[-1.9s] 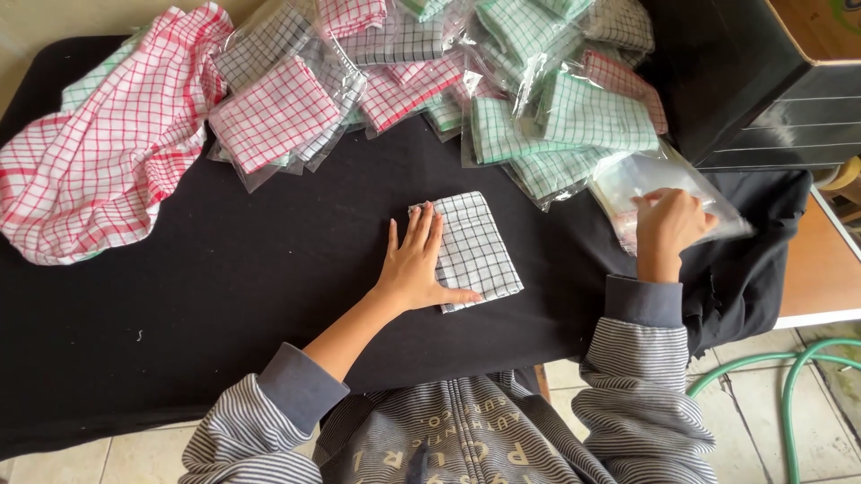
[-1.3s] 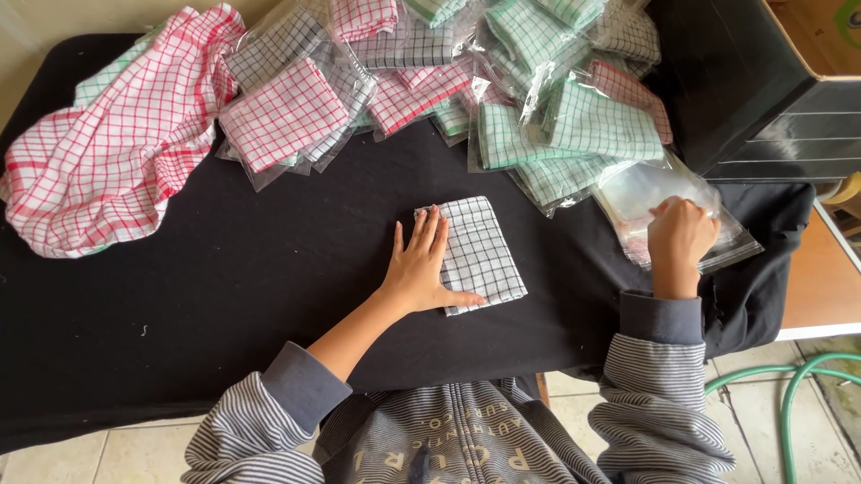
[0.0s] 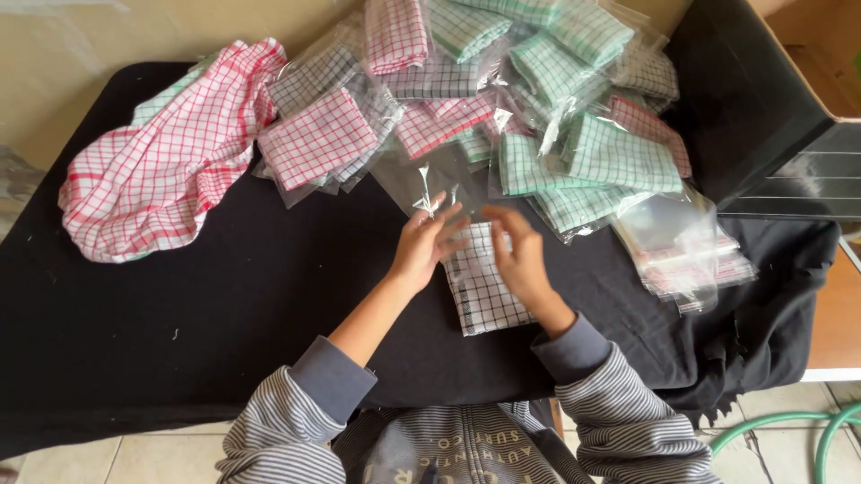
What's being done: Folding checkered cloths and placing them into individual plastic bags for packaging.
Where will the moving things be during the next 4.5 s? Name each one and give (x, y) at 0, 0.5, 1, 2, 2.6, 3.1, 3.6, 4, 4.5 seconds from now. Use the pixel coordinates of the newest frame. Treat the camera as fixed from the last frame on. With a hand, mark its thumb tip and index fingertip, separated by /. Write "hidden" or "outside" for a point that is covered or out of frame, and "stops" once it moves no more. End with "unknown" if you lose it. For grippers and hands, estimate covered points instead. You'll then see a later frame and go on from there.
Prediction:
black and white checkered cloth: (487, 278) (490, 281) (486, 282) (512, 248) (505, 255) (484, 269) (481, 277) (487, 259) (446, 209)
clear plastic bag: (428, 186) (434, 195) (429, 191) (423, 181) (439, 188) (454, 193) (448, 195) (467, 207) (430, 201)
left hand: (448, 212)/(443, 194) (435, 209)/(425, 186) (411, 193)/(395, 166) (413, 197)/(397, 160) (440, 213)/(427, 170) (455, 227)/(433, 174) (453, 229)/(417, 170) (465, 222)/(470, 223) (406, 189)/(410, 190)
right hand: (492, 226)/(480, 214) (497, 242)/(530, 224) (476, 256)/(482, 248) (513, 242)/(522, 205) (512, 243)/(513, 211) (502, 232)/(488, 221) (486, 245)/(478, 237) (499, 254)/(503, 206) (485, 258)/(479, 229)

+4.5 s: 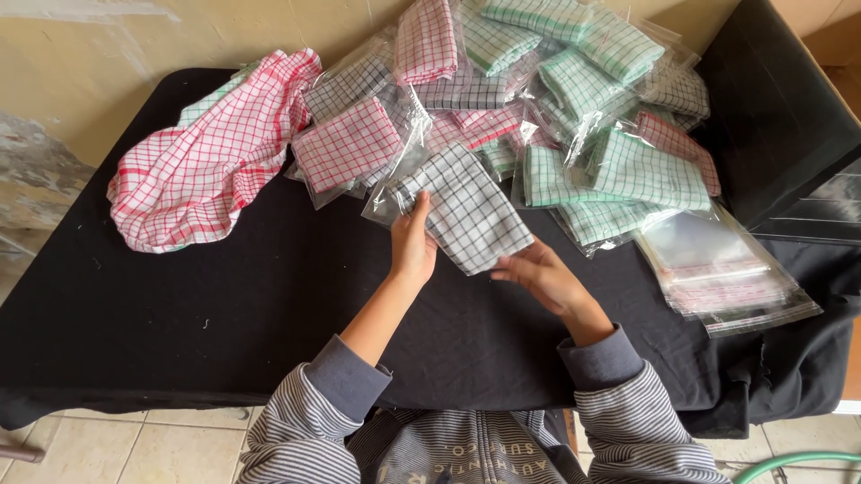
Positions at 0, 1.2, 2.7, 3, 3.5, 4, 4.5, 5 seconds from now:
black and white checkered cloth: (465, 210) (452, 235) (457, 240) (430, 158) (405, 9) (390, 58) (393, 66) (393, 66)
clear plastic bag: (451, 202) (457, 238) (466, 241) (430, 158) (405, 10) (387, 59) (390, 66) (390, 66)
red and white checkered cloth: (214, 157) (214, 157) (214, 157) (214, 157) (214, 157) (214, 157) (219, 152) (278, 162)
left hand: (427, 189)/(432, 191) (511, 273)/(504, 236) (466, 272)/(469, 252) (406, 174)/(403, 173) (403, 47)/(395, 28) (384, 89)/(369, 67) (241, 166)/(229, 172) (392, 165)/(383, 163)
right hand: (502, 260)/(498, 231) (512, 238)/(505, 233) (551, 222)/(544, 192) (599, 218)/(583, 201) (502, 248)/(497, 234) (490, 263)/(484, 244) (490, 268)/(482, 251) (498, 253)/(489, 246)

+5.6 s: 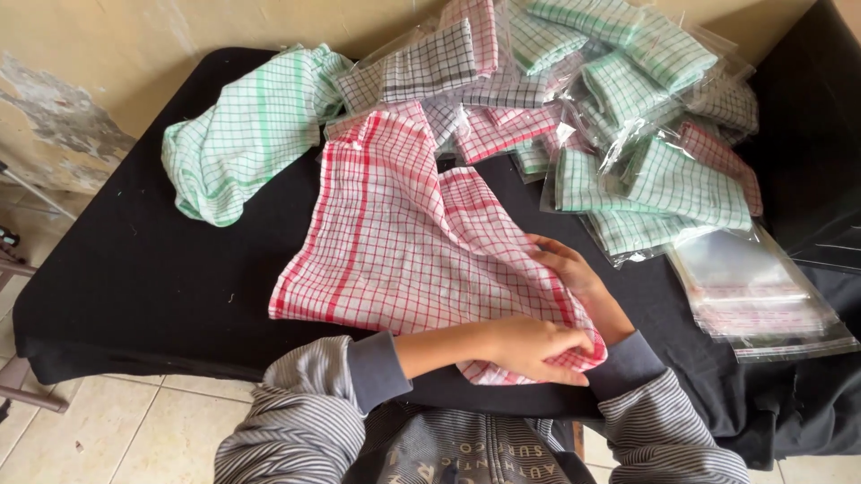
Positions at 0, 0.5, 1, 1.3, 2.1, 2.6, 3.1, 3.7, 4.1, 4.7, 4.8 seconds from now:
red and white checkered cloth: (417, 255) (460, 271) (464, 267) (475, 258) (494, 217) (497, 208) (491, 221) (488, 248) (491, 244) (493, 216) (494, 214)
left hand: (581, 379)/(588, 349) (405, 172)/(375, 138) (359, 152)/(355, 147) (356, 127)/(355, 123) (395, 126)/(371, 86) (441, 351)/(433, 314) (426, 295)/(429, 297) (312, 316)/(324, 327) (305, 302)/(320, 302) (342, 210)/(343, 205) (343, 210)/(341, 206)
right hand: (531, 249)/(531, 233) (619, 221)/(598, 222) (601, 203)/(580, 212) (630, 194)/(637, 201) (641, 158)/(631, 143) (505, 385)/(501, 353) (573, 378)/(584, 377) (614, 429)/(617, 418) (674, 380)/(673, 370) (626, 234)/(635, 230) (626, 233)/(638, 227)

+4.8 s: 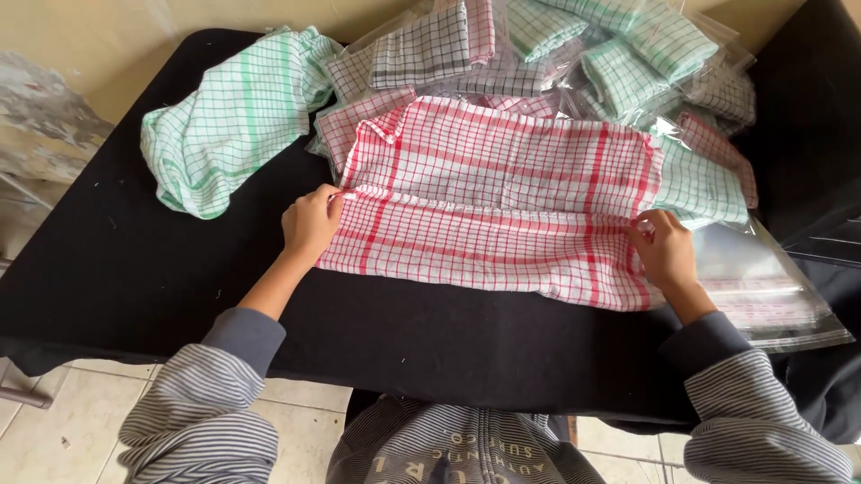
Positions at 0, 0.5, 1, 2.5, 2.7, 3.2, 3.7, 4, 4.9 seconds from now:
red and white checkered cloth: (494, 206) (492, 205) (492, 205) (484, 210) (485, 223) (480, 244) stops
left hand: (340, 200)/(338, 197) (458, 252)/(465, 234) (394, 246)/(389, 204) (368, 123)/(363, 115) (348, 161)/(358, 154) (322, 248)/(334, 243) (327, 249)/(323, 250) (349, 185)/(334, 196) (354, 169)/(341, 156)
right hand: (625, 225)/(637, 219) (554, 247)/(550, 230) (574, 268)/(591, 237) (636, 168)/(637, 165) (635, 219)/(630, 206) (624, 297)/(605, 266) (602, 309)/(603, 298) (603, 308)/(605, 298) (605, 304)/(614, 298)

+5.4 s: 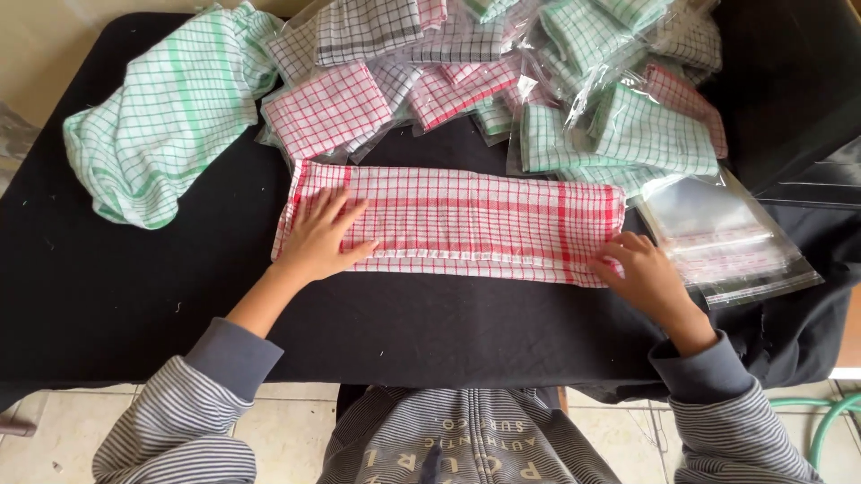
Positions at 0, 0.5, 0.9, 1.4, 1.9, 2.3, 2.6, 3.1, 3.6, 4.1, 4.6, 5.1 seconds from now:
red and white checkered cloth: (455, 222) (456, 222) (456, 222) (458, 226) (460, 231) (447, 249) (450, 249) (483, 248) (515, 244) stops
left hand: (376, 243)/(366, 202) (444, 239)/(446, 203) (346, 199)/(341, 172) (317, 219)/(288, 194) (301, 239)/(311, 200) (290, 285)/(290, 227) (294, 283)/(284, 209) (392, 261)/(383, 161) (510, 262)/(513, 180) (457, 260)/(457, 219) (456, 305)/(459, 218) (450, 308)/(449, 213)
right hand: (592, 265)/(600, 256) (476, 236)/(474, 203) (568, 219)/(582, 190) (598, 229)/(627, 191) (621, 230)/(613, 196) (601, 251)/(606, 211) (489, 239)/(482, 207) (448, 199)/(430, 192) (517, 191)/(485, 203) (531, 240)/(537, 190) (487, 219)/(484, 188) (477, 241)/(500, 203)

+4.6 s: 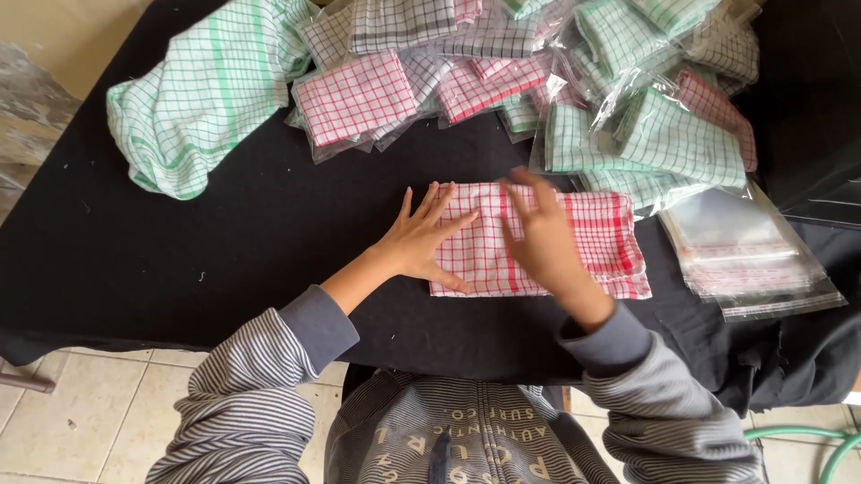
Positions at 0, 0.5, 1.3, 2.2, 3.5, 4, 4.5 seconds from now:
red and white checkered cloth: (535, 242) (535, 242) (535, 242) (567, 240) (577, 245) (523, 239) (495, 223)
left hand: (465, 296)/(474, 211) (459, 299)/(464, 205) (456, 248)/(445, 208) (530, 234)/(540, 209) (551, 271)/(529, 209) (478, 236)/(475, 192) (487, 202)/(481, 165)
right hand: (502, 213)/(501, 182) (491, 235)/(517, 200) (496, 201)/(498, 185) (554, 204)/(533, 197) (533, 227)/(555, 195) (507, 215)/(509, 192) (515, 202)/(488, 189)

